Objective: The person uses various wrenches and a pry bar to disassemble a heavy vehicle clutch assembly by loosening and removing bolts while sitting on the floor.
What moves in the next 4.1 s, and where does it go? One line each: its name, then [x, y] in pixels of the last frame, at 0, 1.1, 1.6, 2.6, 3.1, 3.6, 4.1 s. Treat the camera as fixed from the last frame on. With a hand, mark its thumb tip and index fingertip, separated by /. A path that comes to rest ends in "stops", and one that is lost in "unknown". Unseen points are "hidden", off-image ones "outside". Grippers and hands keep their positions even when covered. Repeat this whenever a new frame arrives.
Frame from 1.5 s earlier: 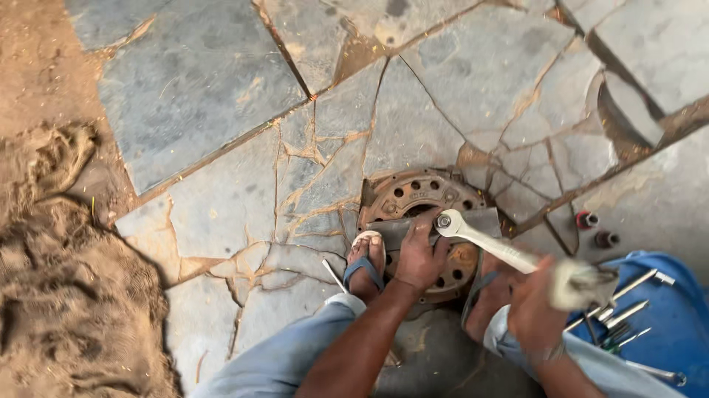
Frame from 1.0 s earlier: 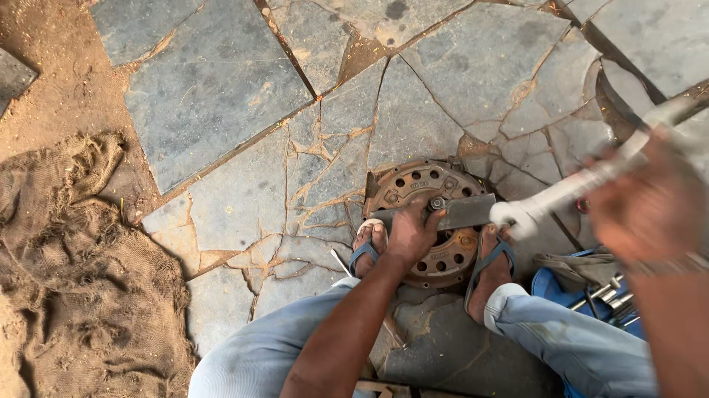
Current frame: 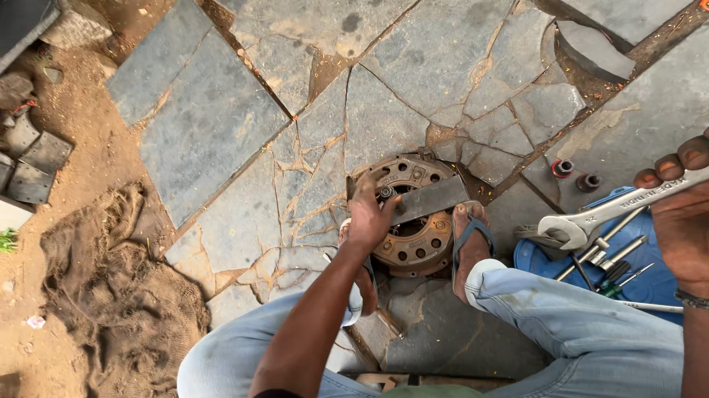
large double open-end wrench: [648, 196] [628, 209] [624, 206] [619, 213] [631, 219] [514, 202] [512, 259]
steel hex nut: [385, 192] [387, 191] [388, 190] [380, 188] [372, 188] [371, 186] [372, 175]
left hand: [396, 198]/[383, 180] [401, 193]/[385, 182] [405, 193]/[378, 173] [400, 191]/[382, 185] [394, 186]/[377, 187] [391, 190]/[377, 178] [388, 183]/[373, 169]
right hand: outside/[700, 178] [682, 175]/[661, 173] [680, 174]/[656, 176] [674, 171]/[650, 176] [691, 183]/[662, 187] [487, 212]/[490, 206] [445, 273]/[450, 250]

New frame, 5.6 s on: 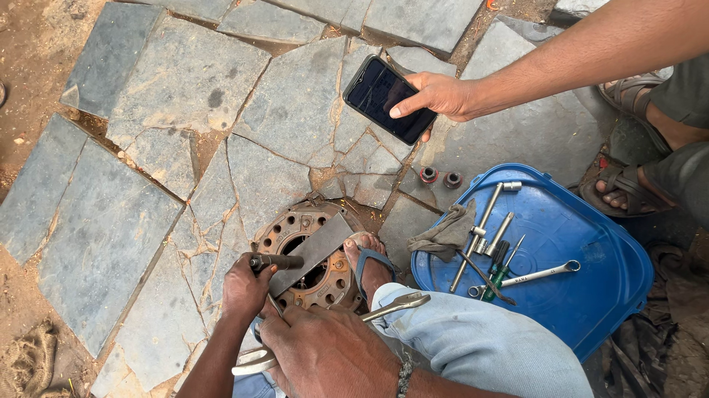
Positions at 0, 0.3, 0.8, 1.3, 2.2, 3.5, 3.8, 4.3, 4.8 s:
large double open-end wrench: [338, 326] [337, 326] [338, 327] [337, 329] [338, 329] [437, 365] [464, 370] [457, 368] [445, 336]
steel hex nut: [256, 263] [254, 262] [254, 261] [253, 261] [257, 262] hidden hidden hidden [421, 224]
short steel socket: hidden hidden hidden hidden hidden hidden [439, 196] [458, 193] [458, 193]
left hand: [274, 269]/[259, 261] [272, 269]/[256, 259] [272, 266]/[258, 260] [272, 265]/[257, 259] [278, 269]/[258, 263] [412, 215]/[392, 214] [452, 214]/[437, 204] [465, 217]/[452, 189] [430, 230]/[413, 229]
right hand: [276, 381]/[280, 339] [276, 379]/[285, 340] [279, 365]/[287, 345] [278, 360]/[290, 347] [284, 348]/[291, 336] [361, 379]/[368, 369] [375, 376]/[379, 364] [385, 378]/[386, 363] [411, 358]/[387, 328]

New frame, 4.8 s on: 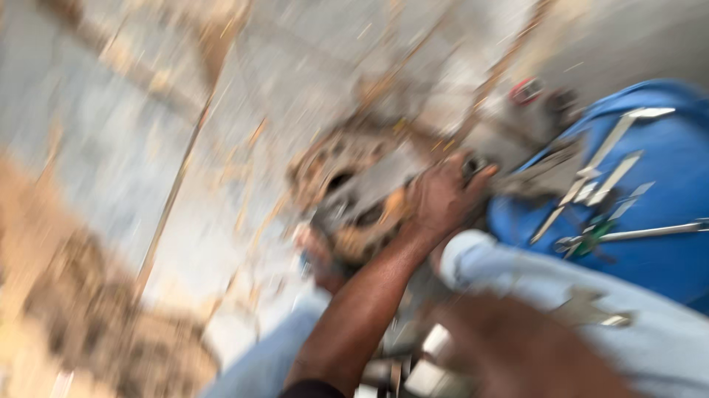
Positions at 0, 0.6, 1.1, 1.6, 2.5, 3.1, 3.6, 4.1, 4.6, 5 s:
large double open-end wrench: [521, 326] [492, 202] [487, 192] [469, 198] [455, 205] [440, 216] [435, 215] [434, 213] [453, 208] [616, 27]
steel hex nut: [473, 166] [277, 207] [283, 211] [296, 208] [296, 206] [299, 205] [299, 205] [303, 197] hidden hidden
left hand: [486, 175]/[460, 172] [289, 201]/[275, 198] [305, 214]/[284, 194] [313, 207]/[298, 197] [319, 206]/[297, 200] [316, 207]/[300, 197] [319, 209]/[297, 187] [318, 200]/[297, 204] [318, 208]/[311, 185] [320, 196]/[305, 193]
right hand: [476, 349]/[443, 310] [461, 208]/[477, 198] [460, 208]/[480, 194] [450, 216]/[460, 197] [442, 222]/[451, 211] [435, 234]/[439, 217] [433, 231]/[439, 216] [434, 231]/[438, 215] [441, 219]/[440, 193] outside/[657, 99]

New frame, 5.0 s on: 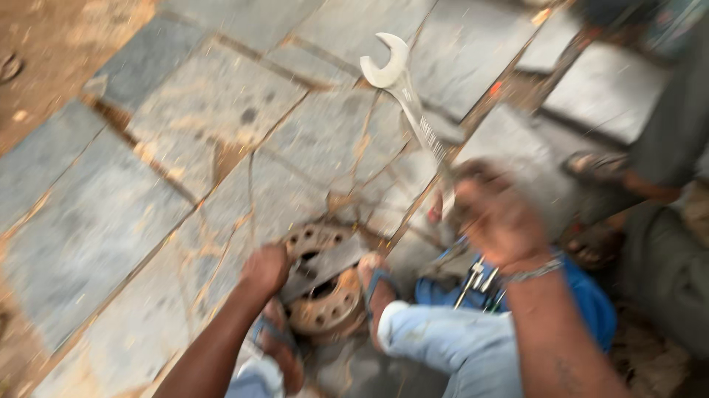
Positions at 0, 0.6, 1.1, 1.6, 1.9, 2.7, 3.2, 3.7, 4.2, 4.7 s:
large double open-end wrench: [432, 144] [426, 179] [417, 202] [404, 214] [402, 218] [393, 207] [387, 206] [387, 208] [393, 211] [386, 238]
left hand: [295, 259]/[283, 257] [296, 254]/[301, 247] [309, 263]/[297, 248] [300, 261]/[302, 252] [315, 246]/[318, 237] [317, 244]/[299, 240] [315, 251]/[307, 241] [312, 246]/[308, 245] [322, 240]/[312, 236] [319, 247]/[307, 238]
right hand: [465, 186]/[452, 171] [413, 202]/[405, 203] [409, 203]/[403, 202] [394, 212]/[388, 211] [389, 216]/[388, 217] [374, 213]/[376, 206] [368, 216]/[373, 211] [370, 218]/[374, 213] [377, 218]/[378, 209] [375, 213]/[375, 233]

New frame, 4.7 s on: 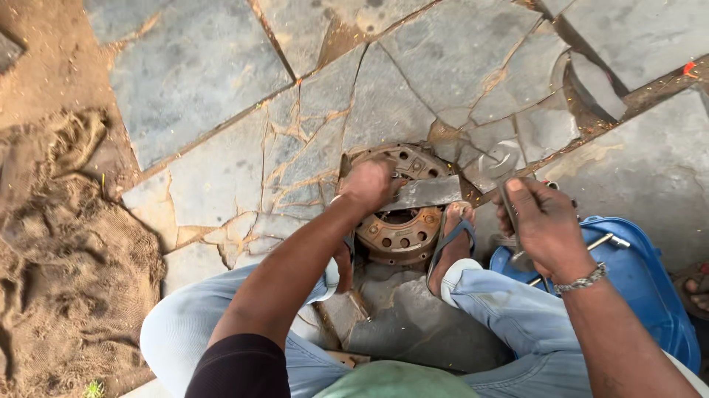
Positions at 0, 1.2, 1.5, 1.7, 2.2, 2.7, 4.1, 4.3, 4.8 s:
large double open-end wrench: [513, 210] [456, 160] [449, 160] [458, 185] [380, 229] [374, 165] [370, 223] [417, 154] [371, 208]
left hand: [404, 186]/[392, 171] [325, 241]/[330, 194] [331, 232]/[324, 203] [323, 228]/[320, 195] [372, 250]/[350, 231] [334, 172]/[318, 154] [290, 123]/[288, 115] [269, 131]/[271, 126] [280, 129]/[278, 118]
right hand: [515, 179]/[499, 199] [425, 176]/[434, 169] [429, 182]/[435, 175] [430, 202]/[440, 196] [386, 208]/[390, 199] [370, 179]/[366, 164] [365, 229]/[359, 220] [403, 145]/[408, 147] [363, 218]/[368, 211]

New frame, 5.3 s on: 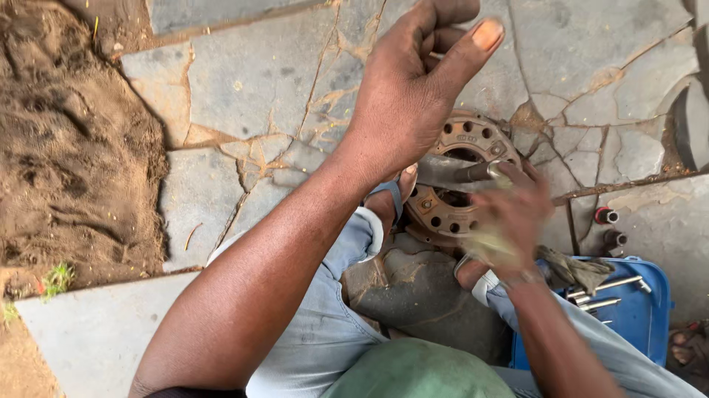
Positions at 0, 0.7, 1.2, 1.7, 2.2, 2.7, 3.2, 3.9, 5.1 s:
large double open-end wrench: [495, 210] [498, 191] [532, 171] [530, 171] [534, 168] [537, 172] [533, 173] [522, 172] [526, 171]
steel hex nut: [494, 169] [499, 173] [506, 175] [506, 175] [505, 176] [508, 179] [509, 180] [506, 181] [504, 176]
left hand: [483, 47]/[467, 17] [507, 61]/[487, 19] [515, 126]/[498, 78] [513, 139]/[498, 94] [506, 147]/[493, 102] [507, 154]/[494, 109] [508, 158]/[495, 113] [511, 157]/[503, 113] [511, 170]/[503, 124]
right hand: [473, 204]/[479, 200] [480, 189]/[475, 193] [501, 194]/[501, 175] [493, 183]/[520, 177] [490, 181]/[523, 178] [492, 184]/[522, 176] [492, 182]/[520, 175] [489, 187]/[500, 171] [488, 181]/[511, 174]

